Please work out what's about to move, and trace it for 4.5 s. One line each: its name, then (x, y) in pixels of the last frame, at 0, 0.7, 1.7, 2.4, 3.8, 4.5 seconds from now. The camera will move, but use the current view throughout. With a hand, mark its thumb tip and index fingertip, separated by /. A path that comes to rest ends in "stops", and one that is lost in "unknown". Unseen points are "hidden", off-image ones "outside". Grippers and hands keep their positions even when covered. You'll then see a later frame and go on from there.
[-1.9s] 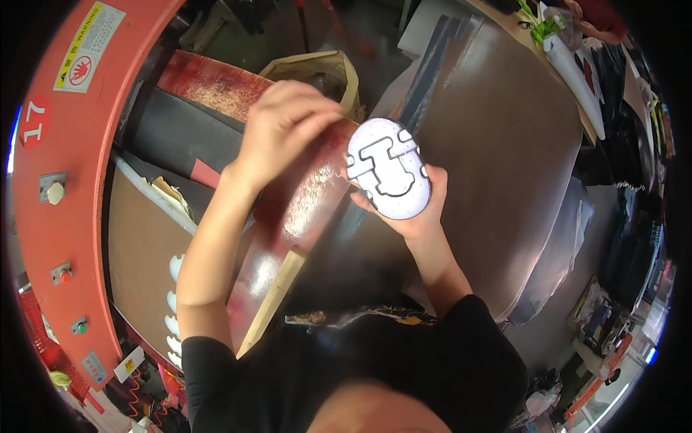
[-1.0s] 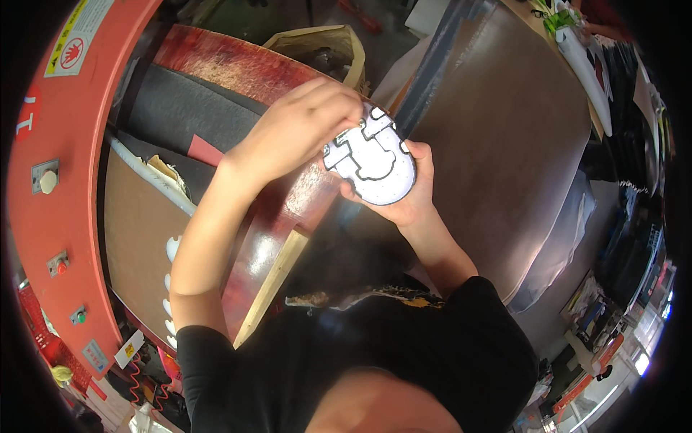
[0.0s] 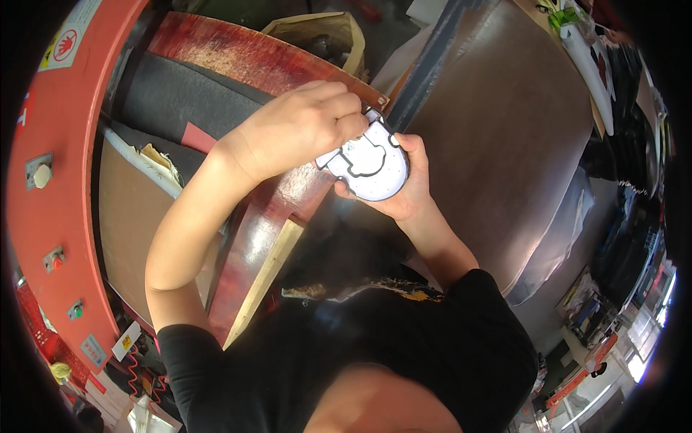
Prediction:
oval metal cutting die: (365, 155) (364, 125) (365, 135) (390, 112) (157, 368) (142, 349)
left hand: (338, 135)/(356, 123) (313, 49)/(309, 45) (373, 157)/(371, 139) (375, 161)/(373, 154) (166, 313)/(149, 308) (181, 327)/(163, 332)
right hand: (403, 131)/(353, 121) (418, 117)/(361, 101) (412, 121)/(361, 105) (397, 143)/(386, 99) (160, 346)/(146, 311) (152, 328)/(130, 302)

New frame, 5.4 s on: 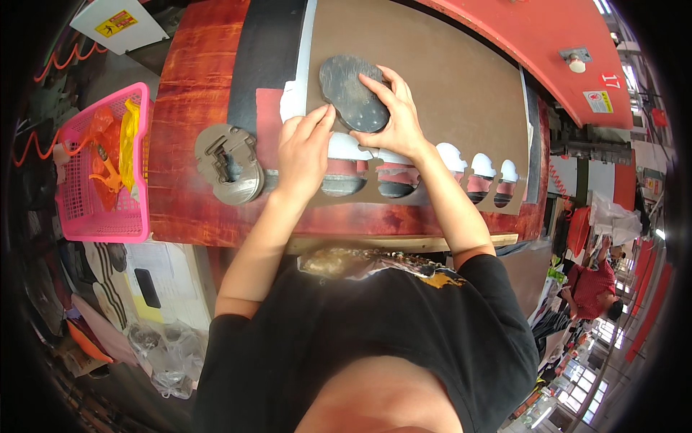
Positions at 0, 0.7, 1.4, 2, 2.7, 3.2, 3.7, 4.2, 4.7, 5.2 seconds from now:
oval metal cutting die: (355, 93) outside (381, 4) (375, 18) (422, 76) (437, 14) (423, 14) (413, 14) (403, 66) (451, 107)
brown leather sheet with cutouts: (432, 103) (432, 103) (426, 38) (440, 56) (440, 56) (440, 56) (422, 41) (414, 35) (395, 86) (395, 86)
red sliding press table with wooden handle: (368, 220) (368, 220) (396, 67) (407, 145) (407, 145) (407, 145) (429, 60) (421, 88) (416, 187) (416, 187)
left hand: (328, 135)/(332, 109) outside (398, 83)/(386, 79) (362, 76)/(324, 19) (356, 126)/(343, 83) outside (421, 76)/(416, 61) (410, 112)/(400, 105) (410, 121)/(388, 60) (405, 149)/(388, 91)
right hand: (356, 134)/(360, 77) (409, 104)/(421, 78) (412, 90)/(417, 84) (349, 64)/(360, 11) (401, 112)/(407, 67) (442, 107)/(443, 103) (424, 91)/(429, 83) (420, 116)/(425, 110) (395, 98)/(400, 50) (443, 133)/(451, 94)

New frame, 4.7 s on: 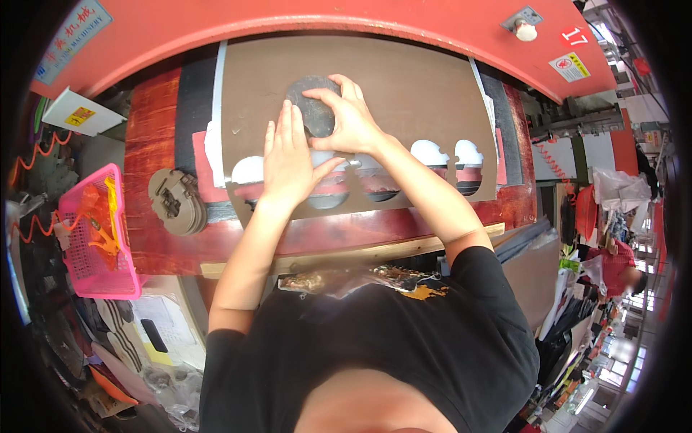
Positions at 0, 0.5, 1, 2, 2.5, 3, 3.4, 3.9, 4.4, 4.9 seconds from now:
oval metal cutting die: (314, 105) (380, 132) (375, 79) (374, 80) (373, 81) (435, 120) (417, 112) (413, 54) (416, 63) (418, 73)
brown leather sheet with cutouts: (378, 105) (378, 105) (378, 105) (367, 67) (349, 100) (349, 100) (349, 100) (365, 68) (364, 73) (376, 91)
red sliding press table with wooden handle: (351, 231) (351, 231) (351, 231) (369, 98) (396, 243) (396, 243) (396, 243) (378, 132) (388, 106) (396, 181)
left hand: (337, 161)/(292, 106) (335, 193)/(295, 141) (347, 173)/(337, 147) (357, 125)/(345, 123) (377, 137)/(358, 87) (387, 188)/(370, 146) (380, 166)/(367, 126) (372, 163)/(362, 162) (364, 123)/(353, 129) (394, 157)/(391, 146)
right hand: (314, 141)/(308, 89) (379, 163)/(375, 118) (411, 79)/(411, 60) (402, 117)/(408, 124) (372, 120)/(390, 71) (431, 144)/(435, 104) (415, 139)/(419, 100) (505, 32)/(494, 36) (416, 126)/(421, 130) (423, 121)/(437, 96)

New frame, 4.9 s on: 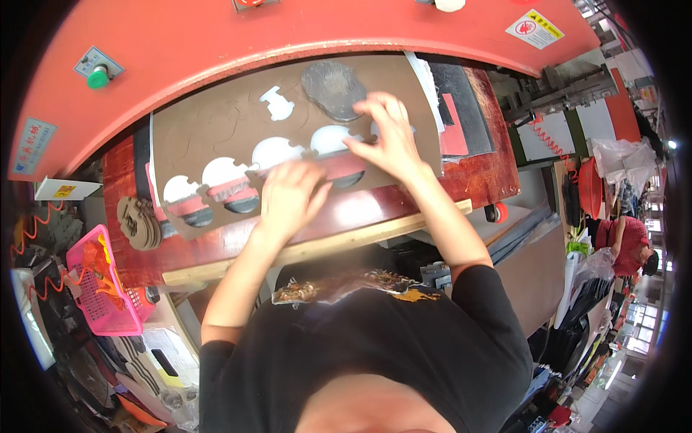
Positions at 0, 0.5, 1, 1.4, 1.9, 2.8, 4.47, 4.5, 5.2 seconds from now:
oval metal cutting die: (334, 90) (409, 123) (392, 100) (382, 59) (400, 79) (438, 127) (188, 209) stops
brown leather sheet with cutouts: (290, 124) (290, 124) (290, 124) (286, 90) (287, 93) (290, 166) (314, 190) stops
red sliding press table with wooden handle: (330, 214) (330, 214) (330, 214) (310, 157) (307, 136) (331, 256) stops
left hand: (324, 190)/(320, 178) (335, 237)/(334, 196) (322, 195)/(320, 155) (325, 187)/(314, 174) (318, 156)/(305, 156) (376, 284)/(380, 265) (436, 238)/(443, 201) (434, 235)/(440, 196) (408, 221)/(426, 196)
right hand: (350, 142)/(360, 110) (410, 152)/(405, 104) (394, 128)/(397, 85) (450, 15)/(436, 24) (370, 137)/(376, 140) (443, 138)/(437, 101) (454, 213)/(441, 206) (454, 214)/(440, 207) (457, 207)/(460, 202)

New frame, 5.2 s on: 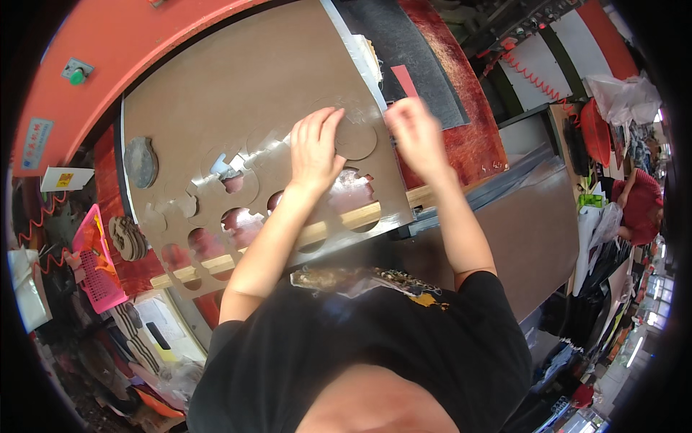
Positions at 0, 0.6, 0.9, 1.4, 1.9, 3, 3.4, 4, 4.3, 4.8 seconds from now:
brown leather sheet with cutouts: (257, 141) (257, 141) (257, 141) (257, 141) (257, 141) (206, 150) (183, 166) (227, 135) (237, 123) (237, 123)
bunch of oval brown leather cutouts: (355, 139) (207, 124) (290, 152) (191, 167) (138, 176) (198, 193) (122, 211) (161, 218) (168, 227) (200, 216)
left hand: (337, 147)/(341, 111) (222, 105)/(206, 82) (318, 185)/(305, 140) (201, 160)/(193, 137) (135, 191)/(127, 176) (227, 213)/(206, 189) (126, 224)/(122, 214) (171, 224)/(159, 206) (175, 235)/(172, 220) (180, 213)/(188, 194)
right hand: (387, 120)/(391, 116) (335, 203)/(332, 189) (337, 170)/(325, 167) (305, 222)/(293, 208) (285, 247)/(273, 227) (227, 188)/(232, 198) (216, 221)/(209, 202) (176, 215)/(176, 218) (171, 193)/(168, 202) (197, 191)/(200, 178)

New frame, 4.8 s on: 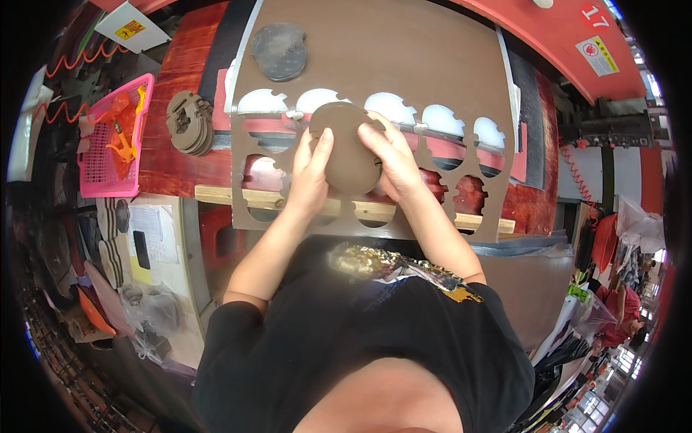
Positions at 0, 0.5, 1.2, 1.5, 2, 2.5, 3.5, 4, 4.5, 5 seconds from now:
bunch of oval brown leather cutouts: (346, 147) (440, 169) (509, 175) (522, 176) (532, 182) (524, 176) (533, 191) (528, 191) (534, 196) (526, 189)
left hand: (324, 130)/(331, 117) (432, 150)/(438, 146) (511, 167)/(506, 154) (518, 179)/(516, 163) (527, 185)/(527, 167) (528, 161)/(522, 154) (540, 173)/(533, 174) (539, 193)/(530, 169) (542, 206)/(532, 183) (533, 193)/(520, 174)
right hand: (365, 122)/(357, 110) (477, 144)/(458, 153) (536, 179)/(543, 177) (531, 179)/(537, 176) (539, 185)/(543, 183) (574, 186)/(577, 182) (553, 179)/(544, 174) (548, 189)/(534, 178) (556, 187)/(543, 186) (542, 193)/(529, 186)

